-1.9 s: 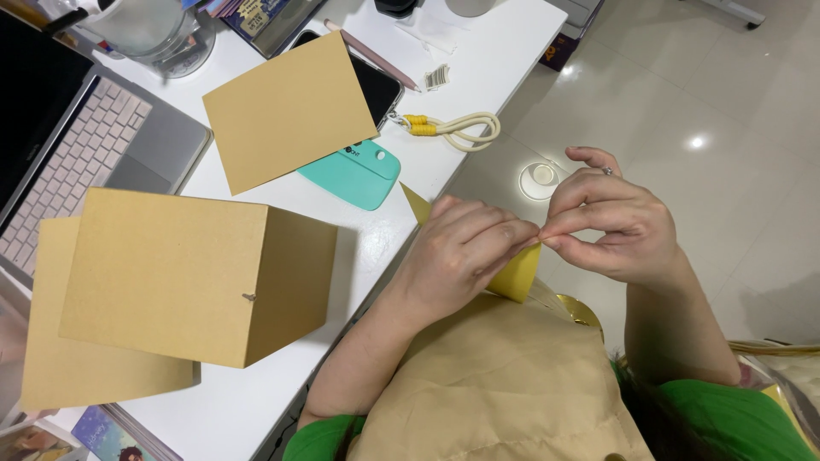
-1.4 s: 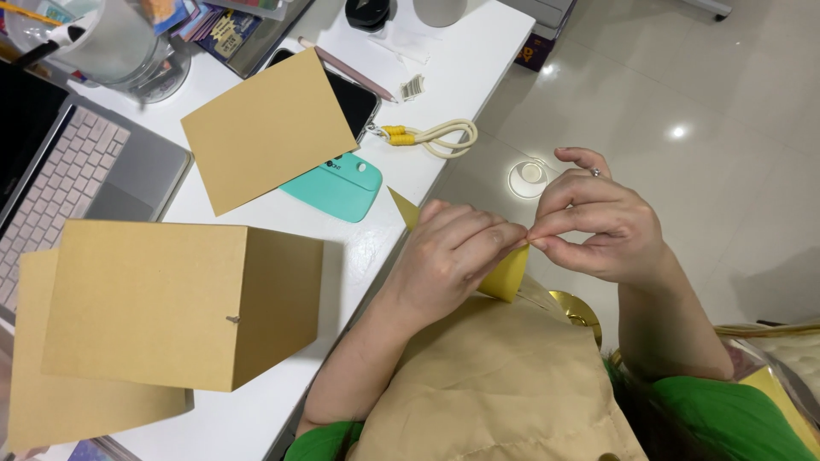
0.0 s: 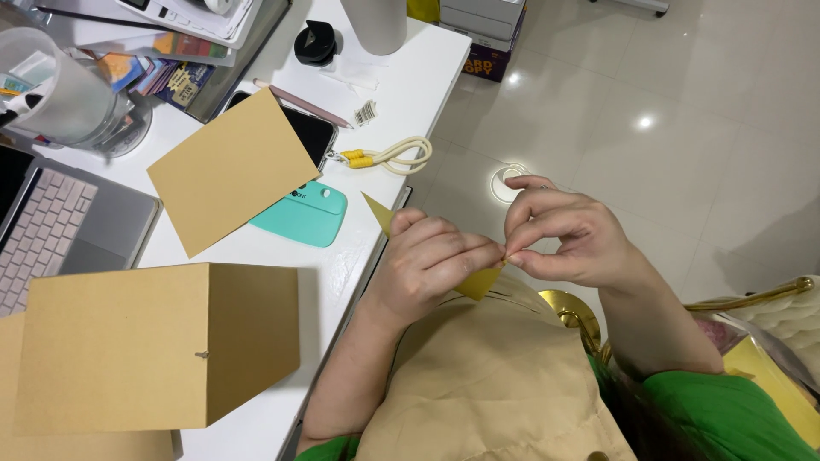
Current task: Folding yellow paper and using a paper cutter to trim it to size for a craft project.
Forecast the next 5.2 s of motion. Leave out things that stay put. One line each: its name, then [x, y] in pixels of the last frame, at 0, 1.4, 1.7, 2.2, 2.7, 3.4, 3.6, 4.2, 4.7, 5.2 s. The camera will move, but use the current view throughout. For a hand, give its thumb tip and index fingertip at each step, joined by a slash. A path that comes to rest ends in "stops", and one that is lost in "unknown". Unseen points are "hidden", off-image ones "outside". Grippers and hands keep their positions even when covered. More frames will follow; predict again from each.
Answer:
yellow paper sheet: [477, 283] [476, 282] [476, 283] [485, 274] [478, 271] [478, 278] [479, 282] [478, 273] [484, 266] [494, 265]
left hand: [493, 261]/[506, 251] [494, 264]/[500, 253] [495, 266]/[500, 255] [491, 261]/[495, 251] [481, 259]/[491, 247] [489, 266]/[494, 254] [485, 272]/[493, 258] [485, 260]/[492, 250] [486, 254]/[497, 243] [486, 234]/[487, 230]
right hand: [506, 256]/[511, 260] [502, 257]/[507, 263] [504, 261]/[505, 264] [499, 259]/[504, 263] [501, 252]/[504, 257] [500, 259]/[502, 262] [497, 268]/[502, 268] [498, 258]/[502, 262] [498, 248]/[498, 248] [506, 227]/[501, 235]

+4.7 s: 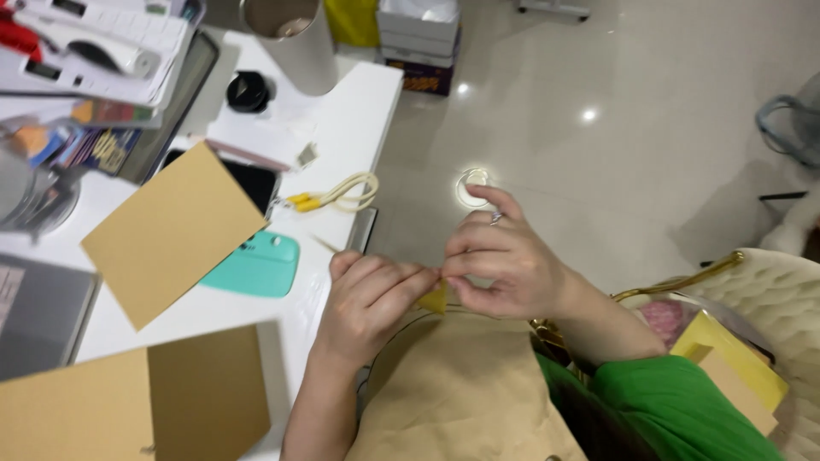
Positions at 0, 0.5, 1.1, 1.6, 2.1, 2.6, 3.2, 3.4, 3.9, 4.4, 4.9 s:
yellow paper sheet: [433, 300] [445, 295] [444, 300] [440, 307] stops
left hand: [432, 289]/[442, 275] [434, 265]/[434, 260] [431, 269]/[428, 268] [439, 277]/[438, 273] [436, 281]/[433, 283] [436, 284]/[435, 285] stops
right hand: [445, 279]/[445, 278] [451, 255]/[448, 264] [450, 255]/[450, 260] [450, 269]/[448, 271] [444, 278]/[443, 279] [446, 282]/[447, 283] stops

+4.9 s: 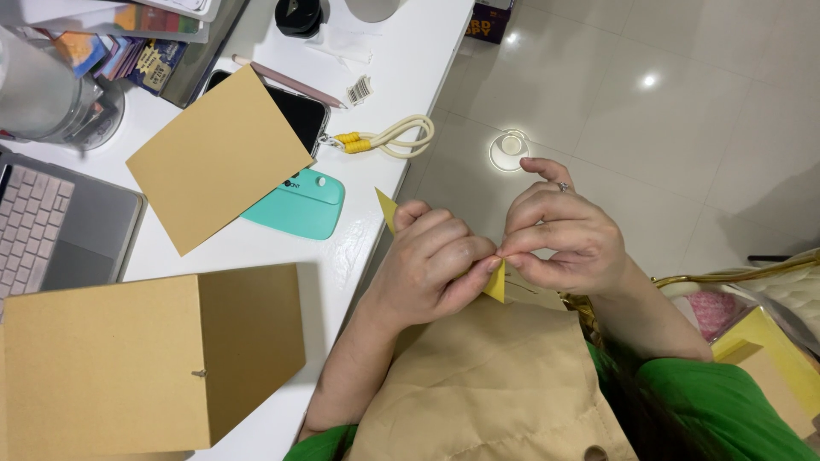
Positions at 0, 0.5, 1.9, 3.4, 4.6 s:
yellow paper sheet: [495, 284] [486, 275] stops

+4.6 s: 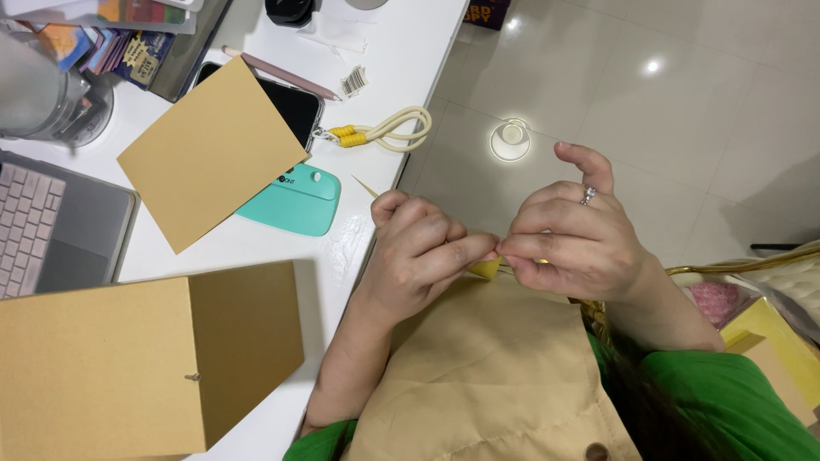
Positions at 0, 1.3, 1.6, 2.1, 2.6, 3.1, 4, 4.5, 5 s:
yellow paper sheet: [483, 269] [483, 269] [476, 269] [385, 184] [382, 181] [485, 260] [477, 266] [481, 271] [483, 276]
left hand: [494, 259]/[493, 246] [480, 244]/[488, 251] [474, 232]/[487, 247] [472, 228]/[492, 244] [467, 227]/[486, 244] [468, 247]/[476, 240] [466, 243]/[464, 246] [472, 248]/[471, 250] [474, 251]/[474, 253]
right hand: [505, 250]/[507, 254] [506, 248]/[495, 254] [500, 246]/[502, 255] [502, 250]/[500, 257] [500, 252]/[491, 255] [490, 249]/[486, 251] [485, 243]/[476, 249] [484, 251]/[485, 254] [488, 254]/[488, 258]

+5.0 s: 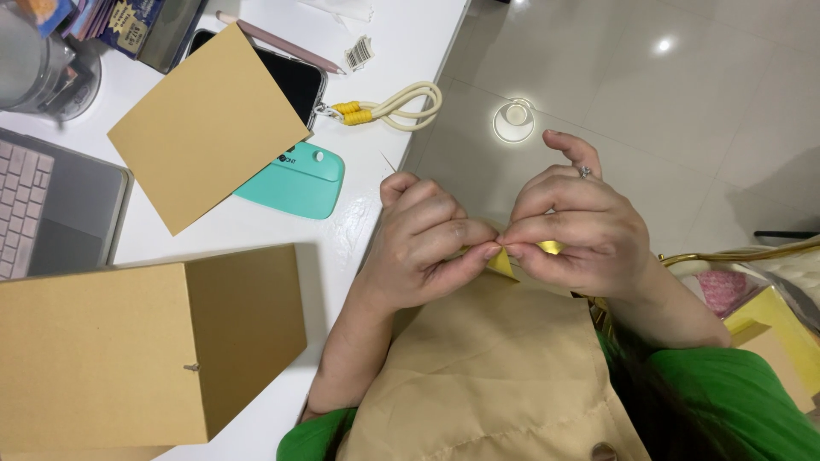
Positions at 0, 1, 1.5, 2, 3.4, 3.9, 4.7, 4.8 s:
yellow paper sheet: [501, 264] [524, 217] [500, 235] [478, 247] [363, 276] [359, 275] stops
left hand: [493, 238]/[492, 240] [474, 205]/[460, 196] [432, 199]/[441, 191] [476, 212]/[481, 198] [497, 242]/[503, 229] [496, 246]/[503, 231] stops
right hand: [507, 241]/[506, 245] [614, 148]/[612, 154] [624, 117]/[622, 131] [500, 204]/[503, 199] [513, 235]/[514, 236] stops

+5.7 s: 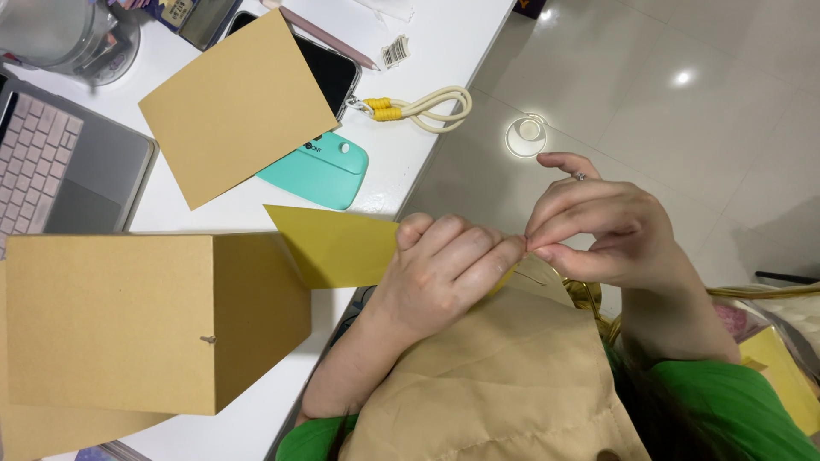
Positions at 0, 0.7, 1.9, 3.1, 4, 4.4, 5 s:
yellow paper sheet: [366, 251] [367, 245] [369, 245] [366, 245] [369, 237] [366, 230] [361, 223]
left hand: [509, 246]/[517, 245] [507, 235]/[516, 248] [507, 239]/[518, 245] [508, 236]/[515, 242] [509, 230]/[514, 237] [499, 224]/[513, 233] [509, 228]/[512, 227]

